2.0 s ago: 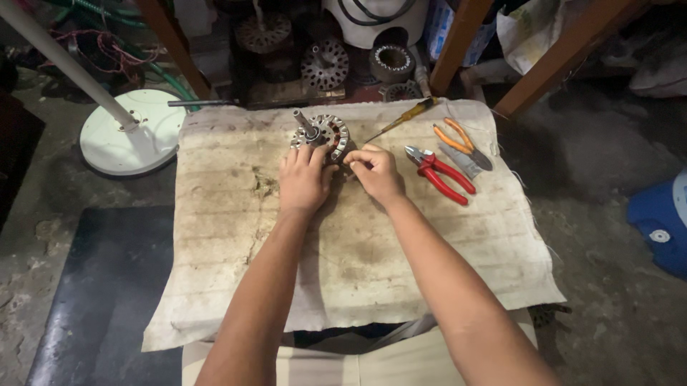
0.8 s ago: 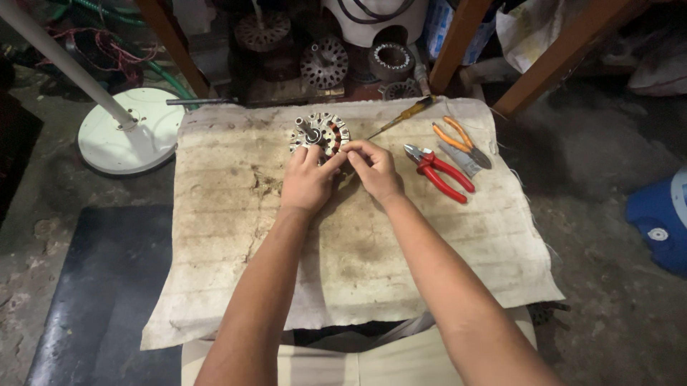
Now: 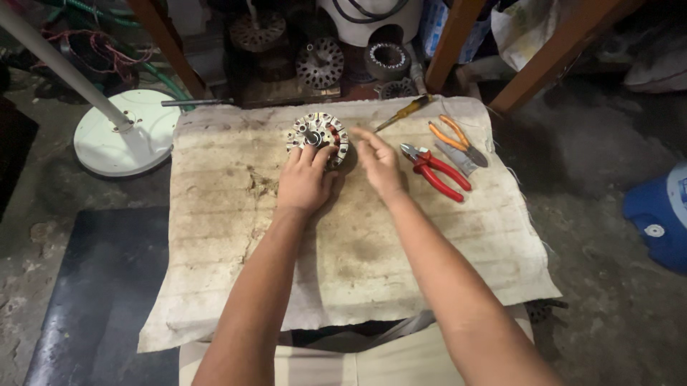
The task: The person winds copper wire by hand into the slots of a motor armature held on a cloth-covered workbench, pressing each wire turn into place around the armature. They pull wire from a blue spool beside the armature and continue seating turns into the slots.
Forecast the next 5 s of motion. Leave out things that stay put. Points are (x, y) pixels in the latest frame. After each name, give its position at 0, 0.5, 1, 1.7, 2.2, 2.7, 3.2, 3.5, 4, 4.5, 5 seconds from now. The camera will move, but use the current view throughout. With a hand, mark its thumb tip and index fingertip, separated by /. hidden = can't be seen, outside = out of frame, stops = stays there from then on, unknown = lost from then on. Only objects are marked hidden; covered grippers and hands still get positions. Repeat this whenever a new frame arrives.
thin copper wire: (350, 136) (347, 138) (349, 141) (336, 160) (349, 155) (385, 140) (345, 151) (348, 148) (350, 146) (346, 156) (337, 151)
left hand: (334, 174)/(332, 147) (333, 173)/(331, 145) (334, 171)/(329, 142) (330, 163)/(319, 138) (332, 165)/(320, 142) (333, 165)/(320, 142) (334, 167)/(335, 140) (335, 166)/(335, 141) (335, 168)/(333, 141) (334, 166)/(328, 140) (333, 173)/(330, 152)
right hand: (360, 143)/(351, 138) (357, 143)/(348, 128) (353, 143)/(352, 129) (341, 165)/(338, 161) (354, 157)/(366, 169) (386, 137)/(407, 135) (348, 157)/(350, 156) (349, 155)/(348, 143) (357, 155)/(352, 143) (351, 155)/(346, 155) (343, 153)/(336, 148)

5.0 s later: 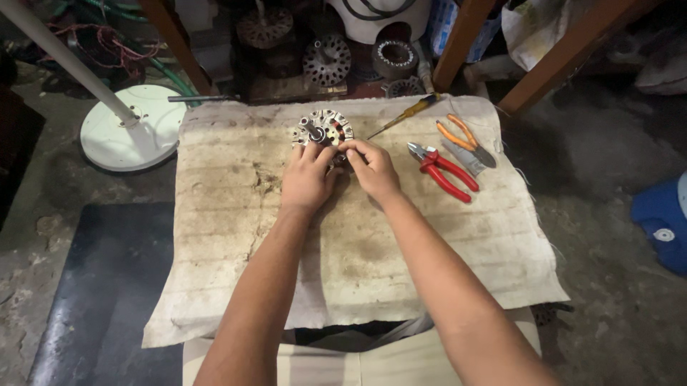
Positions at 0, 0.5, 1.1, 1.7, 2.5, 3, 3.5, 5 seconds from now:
thin copper wire: (342, 149) (350, 143) (357, 142) (357, 144) (346, 161) (353, 155) (343, 149) (378, 136)
right hand: (348, 151)/(342, 146) (352, 144)/(353, 140) (360, 146)/(364, 144) (359, 146)/(360, 143) (357, 158)/(347, 161) (362, 153)/(353, 153) (349, 153)/(343, 147) (382, 138)/(389, 122)

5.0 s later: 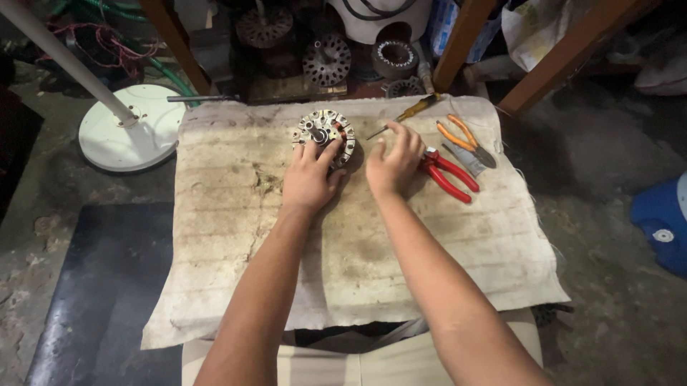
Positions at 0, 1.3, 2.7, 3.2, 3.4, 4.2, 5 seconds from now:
thin copper wire: (378, 136) (352, 160) (358, 142) (365, 139) (365, 140) (350, 158) (342, 146)
right hand: (382, 138)/(389, 122) (358, 163)/(352, 156) (357, 145)/(359, 141) (367, 143)/(366, 137) (367, 147)/(368, 140) (359, 160)/(349, 154) (349, 152)/(342, 140)

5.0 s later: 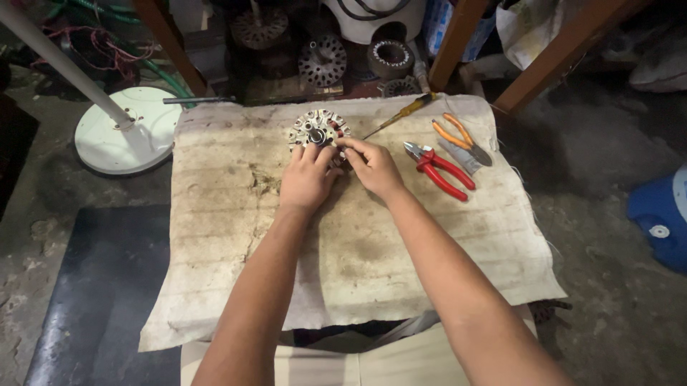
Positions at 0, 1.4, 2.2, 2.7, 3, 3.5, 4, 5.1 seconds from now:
thin copper wire: (339, 146) (342, 149) (357, 137) (351, 143) (357, 139) (353, 151) stops
left hand: (339, 172)/(335, 150) (339, 171)/(336, 142) (338, 170)/(342, 145) (340, 169)/(339, 139) (341, 172)/(341, 141) (339, 171)/(336, 140) (297, 236)/(304, 209) outside/(8, 246)
right hand: (346, 152)/(339, 140) (347, 152)/(344, 148) (359, 141)/(362, 136) (352, 143)/(356, 142) (359, 140)/(365, 147) (354, 152)/(360, 153) stops

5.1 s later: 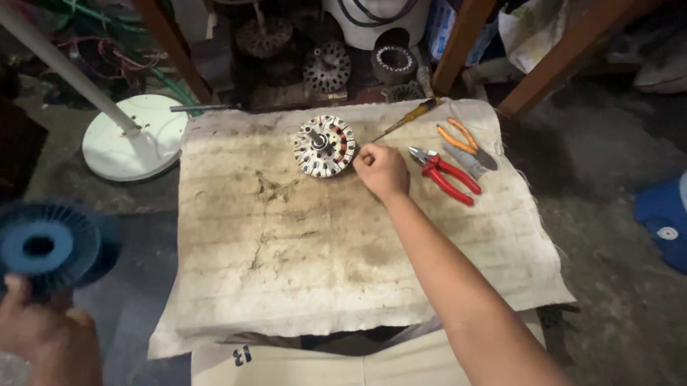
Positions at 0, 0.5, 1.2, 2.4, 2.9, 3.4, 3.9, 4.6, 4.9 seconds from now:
blue wire spool: (52, 250) (258, 169) (280, 189) (280, 189) (280, 189) (278, 186) (253, 163) (220, 173) (220, 173)
thin copper wire: (357, 157) (359, 150) (350, 160) (350, 158) (330, 201) (319, 171) (353, 149) (383, 147) (359, 159)
left hand: (3, 273)/(18, 253) (223, 174)/(233, 176) (291, 187)/(302, 209) (331, 137)/(336, 175) (351, 115)/(351, 152) (314, 171)/(291, 139) (284, 159)/(240, 107) (337, 162)/(320, 137) (354, 188)/(353, 176)
right hand: (357, 157)/(361, 158) (359, 149)/(365, 152) (352, 159)/(359, 162) (347, 169)/(353, 166) (316, 201)/(313, 173) (316, 174)/(314, 179) (354, 137)/(344, 152) (381, 145)/(375, 159) (363, 159)/(366, 168)

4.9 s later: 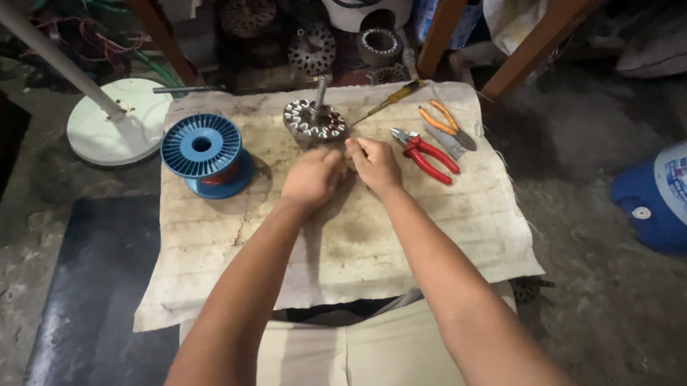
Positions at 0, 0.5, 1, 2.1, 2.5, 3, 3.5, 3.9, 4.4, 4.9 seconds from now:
thin copper wire: (347, 143) (349, 137) (338, 150) (331, 143) (331, 145) (322, 149) (320, 149) (321, 148) (322, 147) (327, 146)
left hand: (342, 172)/(341, 159) (328, 160)/(320, 138) (334, 154)/(330, 145) (329, 153)/(325, 146) (325, 151)/(324, 149) (318, 149)/(316, 145) (318, 148)/(315, 143) (317, 151)/(321, 144) (321, 149)/(316, 144) (325, 151)/(316, 141)
right hand: (351, 142)/(353, 152) (351, 138)/(356, 153) (339, 154)/(343, 155) (333, 139)/(338, 126) (334, 140)/(337, 136) (326, 153)/(328, 147) (324, 150)/(327, 146) (324, 150)/(326, 146) (324, 151)/(325, 142) (331, 146)/(333, 144)

